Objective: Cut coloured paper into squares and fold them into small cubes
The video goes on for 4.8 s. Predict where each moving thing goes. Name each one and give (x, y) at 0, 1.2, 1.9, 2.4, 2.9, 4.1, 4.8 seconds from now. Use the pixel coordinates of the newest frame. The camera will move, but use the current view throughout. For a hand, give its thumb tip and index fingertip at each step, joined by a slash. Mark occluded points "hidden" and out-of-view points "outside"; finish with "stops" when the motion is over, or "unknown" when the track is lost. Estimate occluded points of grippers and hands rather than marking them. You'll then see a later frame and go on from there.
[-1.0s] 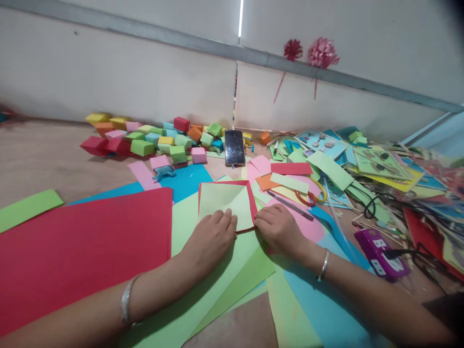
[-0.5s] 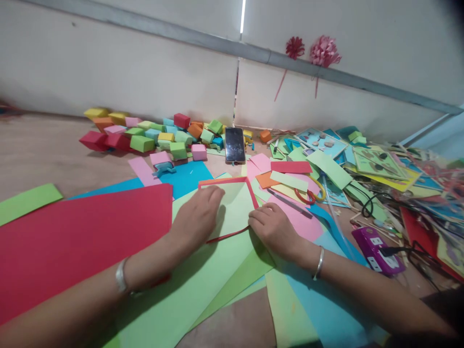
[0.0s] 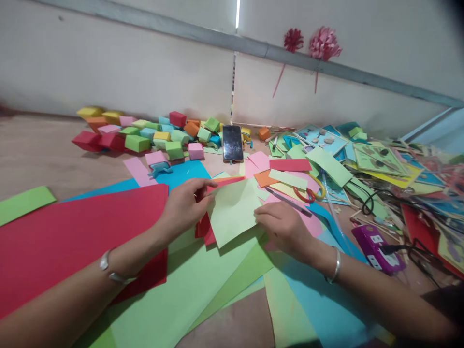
light green paper square: (234, 212) (249, 223) (259, 228) (283, 275) (278, 274) (256, 236) (254, 241)
stack of red-topped paper squares: (209, 217) (238, 191) (238, 191) (232, 199) (227, 188) (223, 187) (223, 187)
left hand: (212, 194)/(213, 189) (230, 203)/(222, 200) (239, 225)/(240, 218) (233, 227)/(242, 207) (231, 211)/(239, 199) (241, 239)/(244, 245) (241, 230)/(236, 241)
right hand: (266, 218)/(259, 223) (272, 228)/(268, 222) (279, 220)/(285, 230) (301, 244)/(298, 248) (293, 244)/(298, 247) (271, 224)/(278, 218) (272, 221)/(275, 220)

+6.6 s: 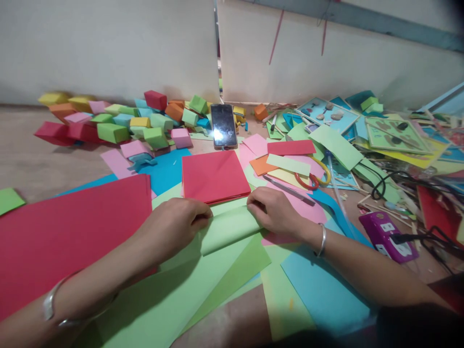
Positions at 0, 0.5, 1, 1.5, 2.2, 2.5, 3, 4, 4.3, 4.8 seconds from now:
light green paper square: (229, 228) (230, 223) (231, 222) (233, 220) (235, 222) (232, 225) (231, 226) (235, 222) stops
left hand: (204, 218)/(206, 226) (201, 217)/(208, 225) (202, 220)/(208, 230) (217, 226)/(223, 219) (220, 233)/(227, 218) (220, 235)/(228, 217) (220, 236)/(223, 221) (219, 236)/(223, 218) (230, 232)/(221, 222) (221, 238)/(212, 222)
right hand: (251, 203)/(251, 211) (250, 202)/(250, 209) (249, 203)/(246, 208) (250, 204)/(246, 211) (250, 207)/(250, 216) (242, 214)/(243, 218) (242, 222)/(235, 218) (273, 246)/(272, 255) (256, 239)/(251, 234) (260, 242)/(249, 232)

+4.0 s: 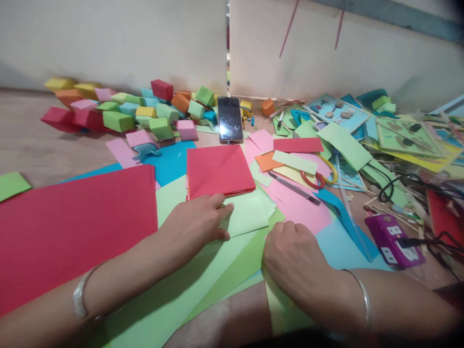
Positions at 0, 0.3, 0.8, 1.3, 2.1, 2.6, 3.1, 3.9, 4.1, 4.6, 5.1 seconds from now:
light green paper square: (238, 217) (239, 216) (236, 217) (231, 218) (228, 219) (236, 194) (240, 205) (240, 205) (243, 202) (238, 211) (235, 227)
left hand: (222, 230)/(226, 213) (233, 227)/(224, 217) (224, 232)/(215, 216) (208, 238)/(192, 230) (207, 235)/(193, 235) (183, 162)/(214, 154) (233, 197)/(225, 181) (229, 218)/(233, 185) (225, 210)/(236, 195) (221, 192)/(216, 205) (219, 214)/(218, 220)
right hand: (276, 242)/(275, 252) (259, 234)/(254, 230) (263, 238)/(253, 228) (251, 245)/(234, 228) (250, 217)/(245, 205) (248, 208)/(256, 204) (250, 201)/(247, 194) (254, 190)/(252, 186) (253, 191)/(251, 189) (255, 196)/(254, 185) (252, 207)/(252, 215)

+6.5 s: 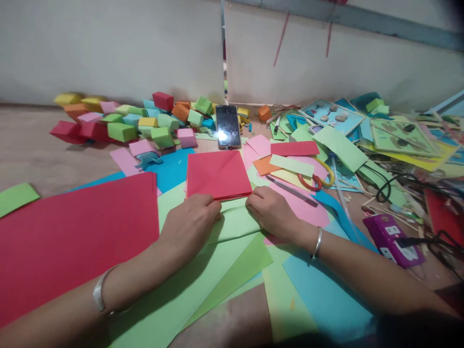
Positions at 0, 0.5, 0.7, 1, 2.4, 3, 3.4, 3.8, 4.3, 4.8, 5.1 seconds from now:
light green paper square: (233, 221) (240, 222) (242, 222) (242, 218) (240, 218) (241, 219) (241, 238) stops
left hand: (214, 211)/(211, 220) (229, 213)/(228, 218) (234, 211)/(227, 216) (236, 226)/(225, 223) (206, 240)/(237, 233) (206, 241)/(239, 224) (218, 241)/(246, 219) (234, 265)/(238, 249) (246, 285)/(252, 248) (245, 271)/(246, 245) (252, 276)/(241, 255)
right hand: (252, 201)/(253, 211) (251, 202)/(251, 211) (251, 203)/(251, 212) (252, 202)/(251, 211) (248, 247)/(242, 242) (278, 249)/(272, 243) (266, 219)/(259, 232) (254, 223)/(255, 238) (255, 222)/(257, 237) (254, 221)/(252, 228) (250, 229)/(250, 235)

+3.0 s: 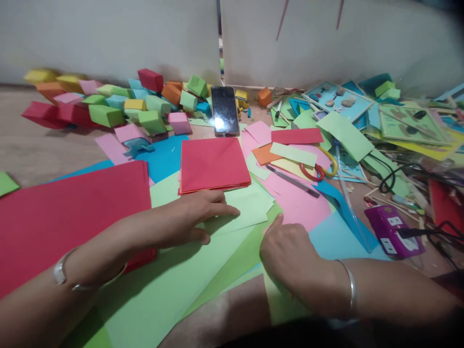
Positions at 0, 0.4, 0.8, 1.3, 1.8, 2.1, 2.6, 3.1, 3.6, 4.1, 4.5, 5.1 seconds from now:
light green paper square: (239, 211) (239, 231) (239, 231) (239, 231) (239, 231) (239, 231) (239, 231) (239, 231) (240, 218) (240, 209) (237, 211) (228, 213)
left hand: (203, 232)/(237, 215) (215, 233)/(244, 210) (232, 259)/(237, 241) (244, 280)/(251, 241) (244, 265)/(245, 238) (251, 269)/(239, 248) (245, 219)/(255, 209) (240, 216)/(231, 235) (239, 217)/(239, 235) (223, 214)/(228, 190) (196, 184)/(213, 197) (208, 217)/(212, 226)
right hand: (277, 240)/(271, 234) (266, 211)/(258, 225) (254, 215)/(254, 230) (254, 214)/(256, 230) (253, 213)/(252, 220) (249, 222)/(249, 227) (283, 155)/(280, 163) (246, 210)/(245, 218) (254, 201)/(253, 217) (257, 195)/(256, 191) (258, 206)/(247, 200) (255, 212)/(259, 216)

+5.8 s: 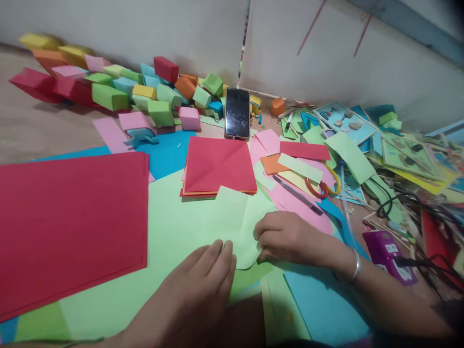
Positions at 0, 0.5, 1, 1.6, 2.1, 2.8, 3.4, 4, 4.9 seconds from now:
left hand: (214, 278)/(235, 258) (214, 296)/(235, 277) (220, 295)/(216, 296) (215, 287)/(217, 292) (230, 279)/(240, 255) (226, 274)/(241, 256) (241, 267)/(252, 247) (192, 254)/(225, 240) (215, 276)/(229, 255)
right hand: (255, 253)/(265, 250) (243, 239)/(259, 237) (243, 237)/(258, 237) (244, 236)/(257, 236) (244, 242)/(258, 233) (264, 238)/(280, 226) (263, 238)/(279, 226) (275, 201)/(258, 198) (251, 259)/(262, 252)

